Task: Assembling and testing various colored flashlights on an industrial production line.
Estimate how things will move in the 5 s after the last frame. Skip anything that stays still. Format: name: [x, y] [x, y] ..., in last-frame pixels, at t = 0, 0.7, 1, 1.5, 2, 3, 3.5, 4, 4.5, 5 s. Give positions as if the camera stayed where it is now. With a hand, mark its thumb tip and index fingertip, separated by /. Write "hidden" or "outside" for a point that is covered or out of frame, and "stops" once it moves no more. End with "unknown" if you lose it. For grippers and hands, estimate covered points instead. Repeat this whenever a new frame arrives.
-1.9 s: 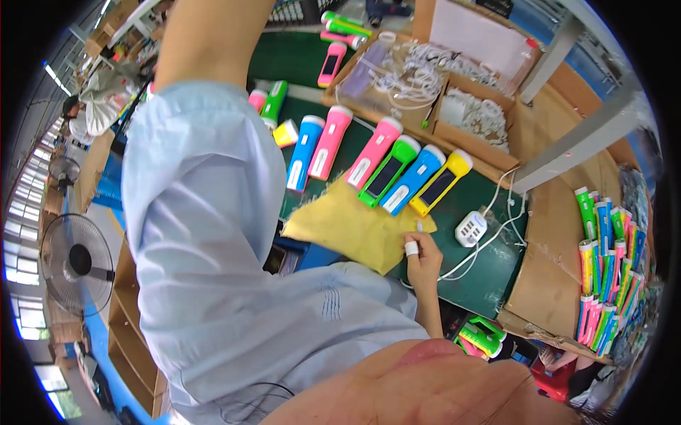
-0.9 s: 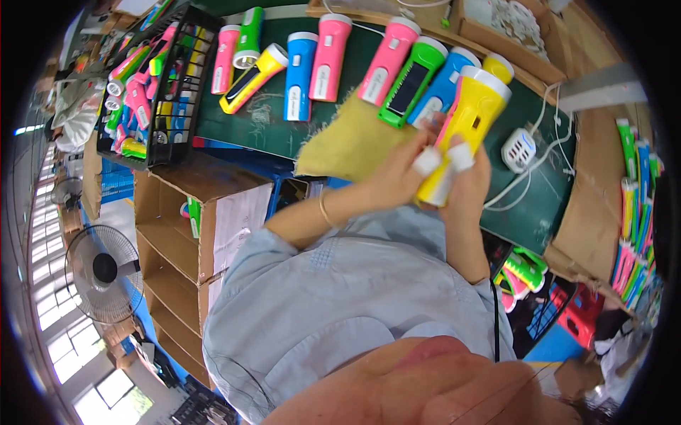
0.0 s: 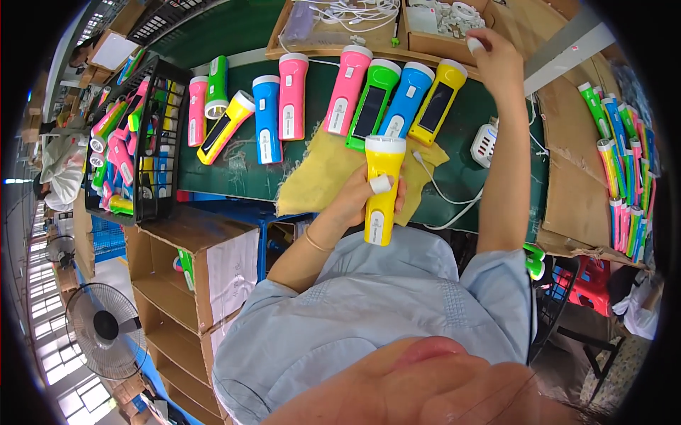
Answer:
yellow and pink flashlight: [382, 189] [390, 200] [383, 183] [402, 193] [399, 197] [367, 142] [375, 157] [379, 166] [363, 162] [375, 164]
white USB charging cable: [452, 221] [452, 221] [452, 221] [452, 221] [452, 221] [452, 216] [432, 230] [426, 232] [460, 213] [433, 229]
small white plastic switch cap: hidden [453, 13] [448, 49] [411, 198] [413, 189] hidden hidden hidden hidden [370, 146]
left hand: [390, 180]/[399, 166] [400, 194]/[407, 181] [392, 170]/[396, 158] [416, 212]/[417, 169] [413, 198]/[411, 174] [394, 108]/[337, 66] [354, 116]/[378, 106] [357, 128]/[383, 115] [307, 140]/[377, 119] [378, 152]/[396, 132]
right hand: [473, 44]/[471, 35] [463, 17]/[460, 13] [457, 18]/[457, 12] [429, 192]/[431, 185] [426, 185]/[439, 174] [418, 245]/[419, 232] [426, 213]/[417, 201] [401, 226]/[399, 209] [382, 219]/[395, 199] [432, 197]/[426, 197]

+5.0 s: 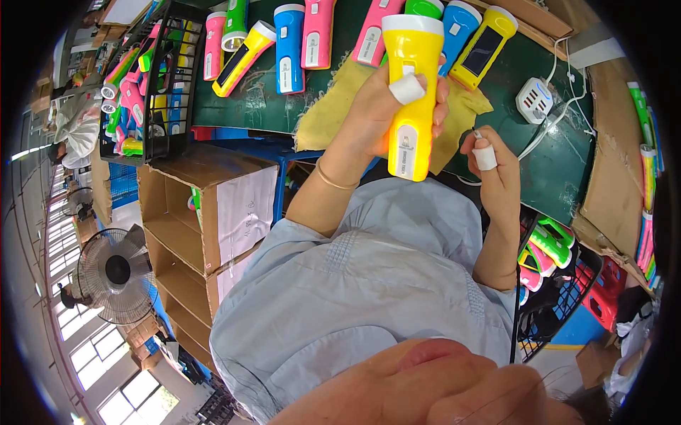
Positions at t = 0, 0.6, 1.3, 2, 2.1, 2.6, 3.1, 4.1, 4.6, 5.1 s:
yellow and pink flashlight: [412, 98] [428, 106] [434, 96] [405, 75] [425, 90] [434, 113] [423, 111] [622, 145] [618, 201] [618, 201]
left hand: [418, 76]/[440, 63] [450, 119]/[437, 69] [458, 109]/[431, 64] [436, 72]/[414, 51] [439, 65]/[434, 54] [382, 23]/[434, 38] [353, 23]/[424, 28] outside outside [405, 18]/[443, 4]
right hand: [474, 145]/[467, 145] [486, 124]/[481, 134] [464, 97]/[469, 101] [499, 134]/[498, 124] [492, 144]/[483, 110] [440, 121]/[429, 108] [433, 124]/[414, 117] [619, 171]/[615, 159] [584, 118]/[582, 106] [495, 157]/[500, 113]

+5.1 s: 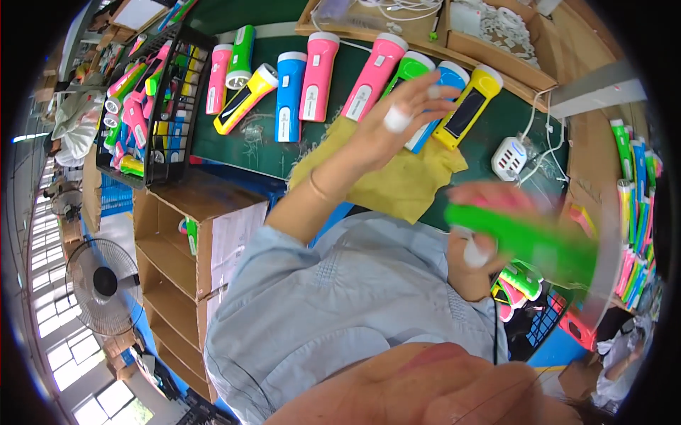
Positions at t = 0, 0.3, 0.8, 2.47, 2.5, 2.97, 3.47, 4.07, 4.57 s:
green and pink flashlight: [521, 234] [424, 171] [433, 165] [425, 173] [425, 171] [402, 127] [415, 177] [395, 167] [402, 173]
white USB charging cable: [440, 239] [440, 239] [440, 239] [444, 238] [444, 238] [446, 242] [437, 247] [474, 235] [488, 224]
left hand: [406, 105]/[443, 77] [442, 168]/[449, 148] [447, 132]/[464, 136] [440, 144]/[455, 140] [439, 144]/[452, 136] [420, 83]/[391, 55] [424, 124]/[442, 122] [352, 124]/[425, 118] [395, 143]/[436, 132]
right hand: [462, 232]/[473, 192] [420, 210]/[434, 183] [459, 200]/[452, 188] [463, 201]/[455, 189] [464, 199]/[455, 189] [459, 193]/[459, 183] [431, 226]/[429, 214] [397, 217]/[418, 199] [443, 212]/[435, 210]

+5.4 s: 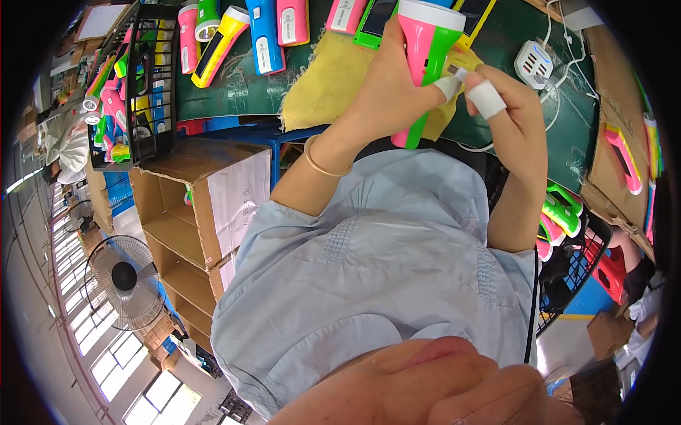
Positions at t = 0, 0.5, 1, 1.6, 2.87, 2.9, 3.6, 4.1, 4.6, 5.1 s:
green and pink flashlight: [424, 72] [430, 73] [410, 48] [441, 43] [423, 50] [423, 48] [429, 51] [621, 99] hidden hidden
white USB charging cable: [476, 149] [470, 147] [474, 147] [474, 147] [474, 147] [474, 147] [474, 147] [474, 147] [528, 103] [507, 134]
left hand: [457, 88]/[425, 19] [456, 92]/[413, 17] [443, 45]/outside [457, 59]/outside outside/[433, 14] outside/[433, 13] outside outside unknown
right hand: [473, 86]/[464, 91] [465, 84]/[464, 86] [518, 88]/[511, 59] [460, 80]/[443, 57] [436, 62]/[421, 52] [439, 58]/[421, 53] [451, 59]/[426, 63] [618, 124]/[614, 113] [570, 76]/[554, 69] [486, 39]/[448, 23]

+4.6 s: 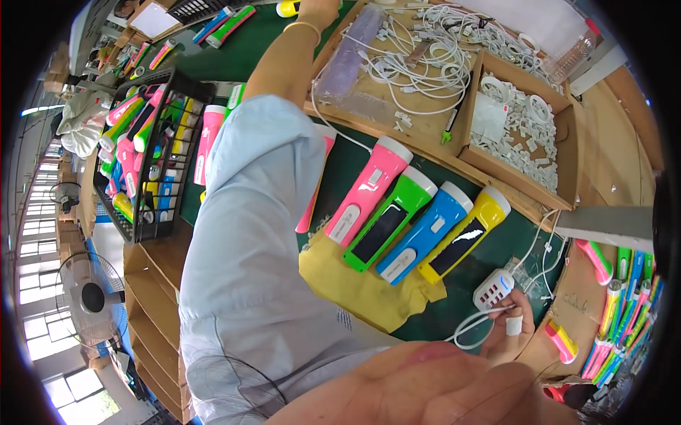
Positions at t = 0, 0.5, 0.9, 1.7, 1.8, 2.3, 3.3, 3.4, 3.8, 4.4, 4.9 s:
green and yellow flashlight: [298, 7] [411, 240] [405, 307] [393, 294] [375, 276] [392, 230] [393, 292] [393, 302] [375, 294] [383, 307] [387, 311]
white USB charging cable: [466, 329] [439, 347] [439, 347] [439, 347] [453, 343] [402, 359] [392, 368] [401, 379] [427, 366] [404, 355] [407, 356]
left hand: [333, 4]/outside [385, 272]/[343, 239] [392, 337]/[412, 293] [404, 277]/[417, 266] [389, 265]/[394, 232] [397, 221]/[366, 179] [408, 264]/[420, 246] [390, 276]/[409, 264] [346, 224]/[404, 245] [391, 302]/[412, 275] [396, 314]/[410, 278]
right hand: [517, 312]/[509, 296] [442, 310]/[426, 270] [384, 328]/[397, 301] [399, 298]/[406, 285] [416, 305]/[417, 294] [418, 324]/[417, 311] [415, 319]/[413, 315] [398, 353]/[396, 347] [365, 368]/[357, 369] [415, 333]/[409, 327] [423, 339]/[415, 340]

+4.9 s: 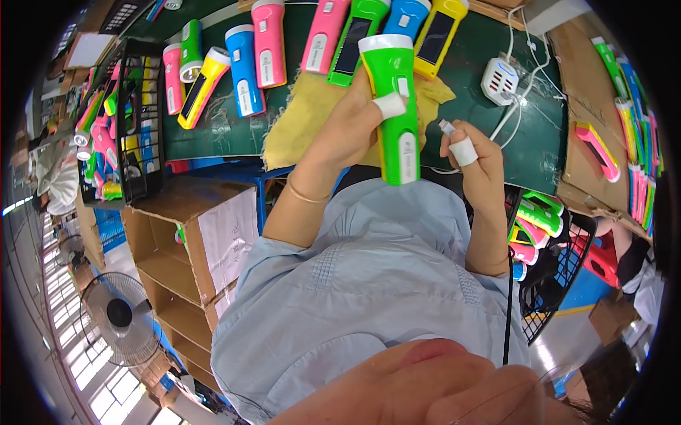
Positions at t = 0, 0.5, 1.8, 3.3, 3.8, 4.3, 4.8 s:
green and yellow flashlight: [395, 109] [401, 114] [396, 123] [378, 77] [594, 93] [567, 13] [567, 13]
white USB charging cable: [447, 172] [445, 173] [480, 146] stops
left hand: [404, 98]/[402, 71] [425, 122]/[403, 75] [413, 100]/[416, 82] [301, 44]/[366, 35] outside outside [389, 61]/[419, 25]
right hand: [453, 136]/[445, 148] [434, 118]/[437, 124] [457, 110]/[442, 83] [390, 116]/[411, 83] [595, 112]/[587, 101] [567, 107]/[554, 115] [462, 125]/[461, 103]

